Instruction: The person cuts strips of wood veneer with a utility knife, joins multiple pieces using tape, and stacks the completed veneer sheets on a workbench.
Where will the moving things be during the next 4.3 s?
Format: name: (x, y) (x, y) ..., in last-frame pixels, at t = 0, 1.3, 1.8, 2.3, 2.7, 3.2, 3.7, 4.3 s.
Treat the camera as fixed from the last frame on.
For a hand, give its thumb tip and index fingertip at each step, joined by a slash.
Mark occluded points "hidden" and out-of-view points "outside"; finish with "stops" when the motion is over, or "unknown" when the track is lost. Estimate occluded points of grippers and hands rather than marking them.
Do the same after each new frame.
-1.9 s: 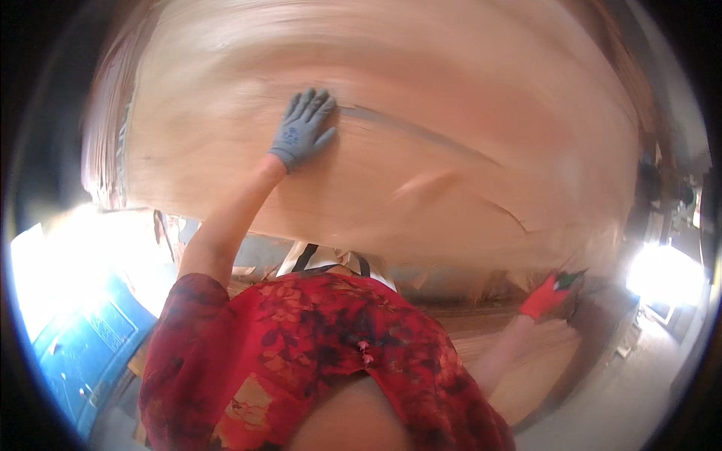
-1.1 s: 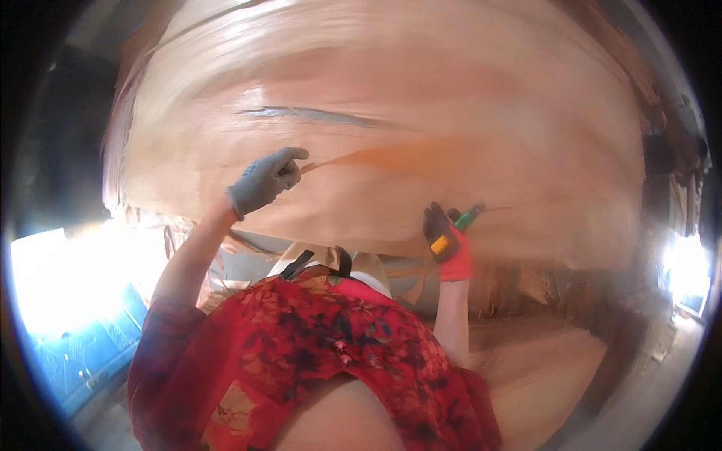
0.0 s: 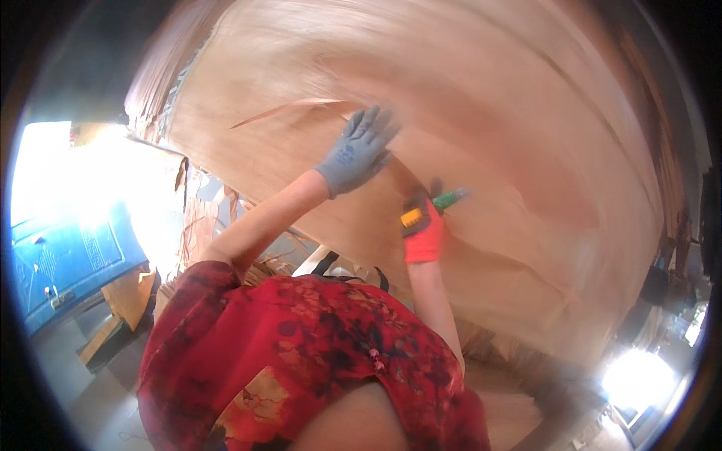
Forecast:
green and yellow utility knife: (437, 205) (497, 208) (378, 131) (374, 133) (407, 169) (415, 181) (455, 210) (505, 227)
long wood veneer strip: (400, 158) (400, 148) (399, 148) (391, 153) (392, 152) (420, 160) (439, 174) (439, 179)
left hand: (385, 153)/(397, 124) (351, 121)/(353, 102) (351, 124)/(351, 101) (355, 121)/(358, 103) (361, 123)/(352, 106) (412, 147)/(414, 124) (412, 148)/(411, 125) (400, 143)/(396, 121)
right hand: (422, 196)/(435, 182) (485, 217)/(497, 196) (383, 144)/(380, 122) (385, 145)/(375, 121) (415, 182)/(407, 160) (431, 190)/(417, 167) (470, 222)/(455, 204) (520, 232)/(505, 223)

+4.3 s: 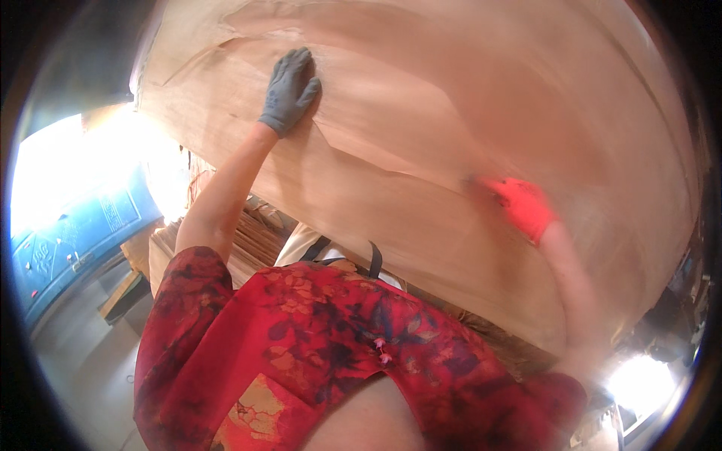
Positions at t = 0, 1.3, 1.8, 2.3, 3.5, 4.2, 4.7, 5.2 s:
green and yellow utility knife: (483, 188) (275, 52) (321, 57) (360, 67) (500, 161) (496, 173) (483, 154) (496, 185)
long wood veneer strip: (378, 118) (321, 85) (333, 93) (343, 98) (391, 112) (395, 112) (388, 110) (394, 119)
left hand: (315, 80)/(308, 54) (339, 97)/(332, 75) (337, 94)/(328, 72) (332, 91)/(326, 68) (329, 86)/(324, 63) stops
right hand: (505, 199)/(482, 182) (312, 45)/(289, 42) (366, 57)/(340, 48) (402, 75)/(377, 59) (517, 180)/(501, 153) (496, 191)/(497, 161) (490, 175)/(485, 143) (502, 210)/(497, 175)

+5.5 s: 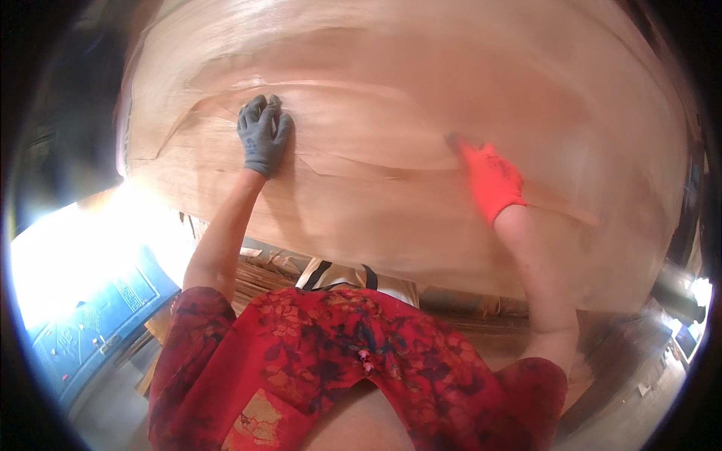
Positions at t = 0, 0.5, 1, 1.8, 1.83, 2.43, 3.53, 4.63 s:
green and yellow utility knife: (456, 145) (465, 154) (493, 186) (364, 119) stops
left hand: (284, 117)/(276, 100) (284, 117)/(277, 100) (285, 117)/(277, 100) (290, 118)/(279, 99) (290, 119)/(279, 99) (291, 119)/(279, 100) (289, 114)/(281, 102) (294, 93)/(302, 78)
right hand: (480, 167)/(462, 138) (488, 183)/(469, 152) (509, 207)/(497, 181) (381, 114)/(373, 89) (385, 109)/(379, 83) (409, 103)/(407, 75) (448, 115)/(453, 91) (408, 119)/(413, 85)

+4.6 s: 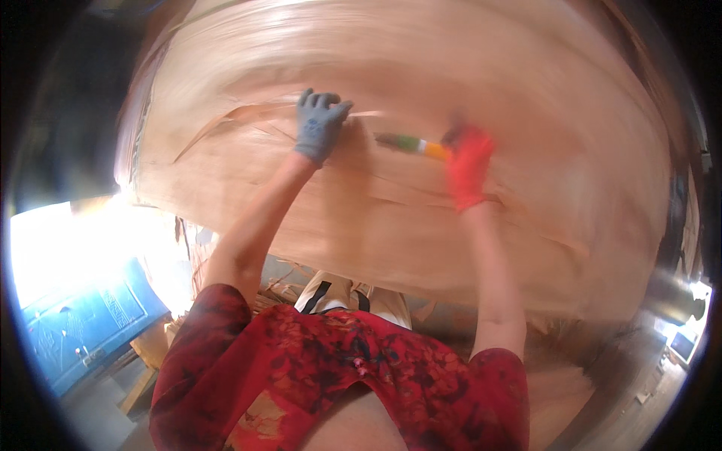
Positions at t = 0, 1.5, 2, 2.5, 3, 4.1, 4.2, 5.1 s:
long wood veneer strip: (378, 152) (363, 164) (363, 164) hidden hidden hidden hidden hidden
bunch of thin veneer offcuts: (265, 112) (263, 129) (254, 139) (213, 294) (179, 310) hidden hidden hidden
left hand: (340, 113)/(351, 101) (260, 139)/(260, 111) (239, 131)/(245, 122) (199, 309)/(198, 307) (171, 311)/(171, 309) (147, 274)/(153, 283) (145, 266)/(148, 276) (183, 89)/(188, 89)
right hand: (441, 147)/(449, 117) (574, 284)/(577, 282) (560, 322)/(565, 322) (534, 246)/(542, 230) (329, 209)/(327, 187) (150, 151)/(151, 137) (145, 149)/(146, 137) (129, 153)/(134, 144)

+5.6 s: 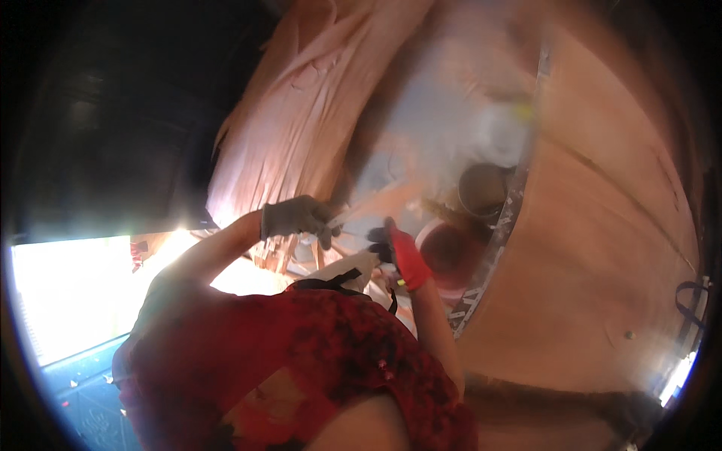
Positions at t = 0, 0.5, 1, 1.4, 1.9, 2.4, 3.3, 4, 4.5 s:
white tape strip: (341, 220) (325, 205) (463, 171) (444, 156) (407, 194) (451, 214) (477, 209) (419, 141) (413, 260)
left hand: (325, 236)/(333, 235) (303, 193)/(300, 196) (436, 179)/(437, 187) (426, 167)/(428, 175) (390, 188)/(387, 188) (418, 220)/(420, 226) (467, 191)/(466, 192) (355, 93)/(353, 88) (388, 279)/(389, 274)
right hand: (386, 227)/(374, 233) (382, 247)/(404, 227) (435, 244)/(449, 235) (393, 295)/(421, 293) (400, 323)/(423, 319) (440, 216)/(446, 211) (453, 210)/(477, 209) (459, 201)/(481, 203) (397, 302)/(426, 289)

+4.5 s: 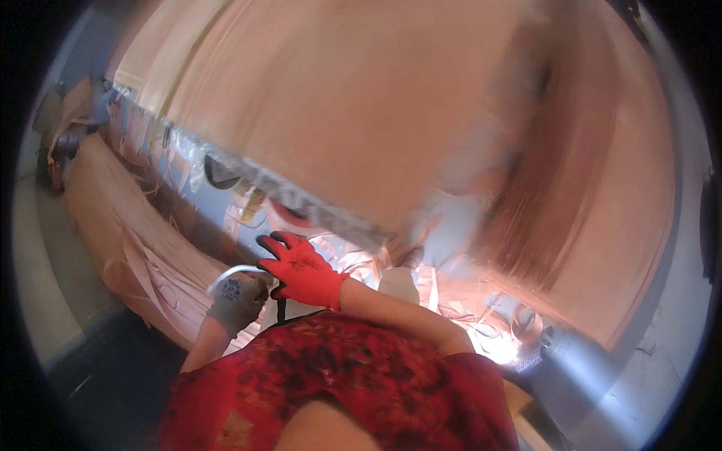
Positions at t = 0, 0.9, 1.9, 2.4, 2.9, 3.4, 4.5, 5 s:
white tape strip: (235, 271) (531, 86) outside outside outside (469, 17) (482, 13) (470, 6)
left hand: (263, 292)/(262, 289) (551, 87)/(540, 47) outside outside outside (399, 4)/(405, 5) outside outside
right hand: (278, 291)/(262, 260) (523, 102)/(523, 93) outside outside outside outside outside outside

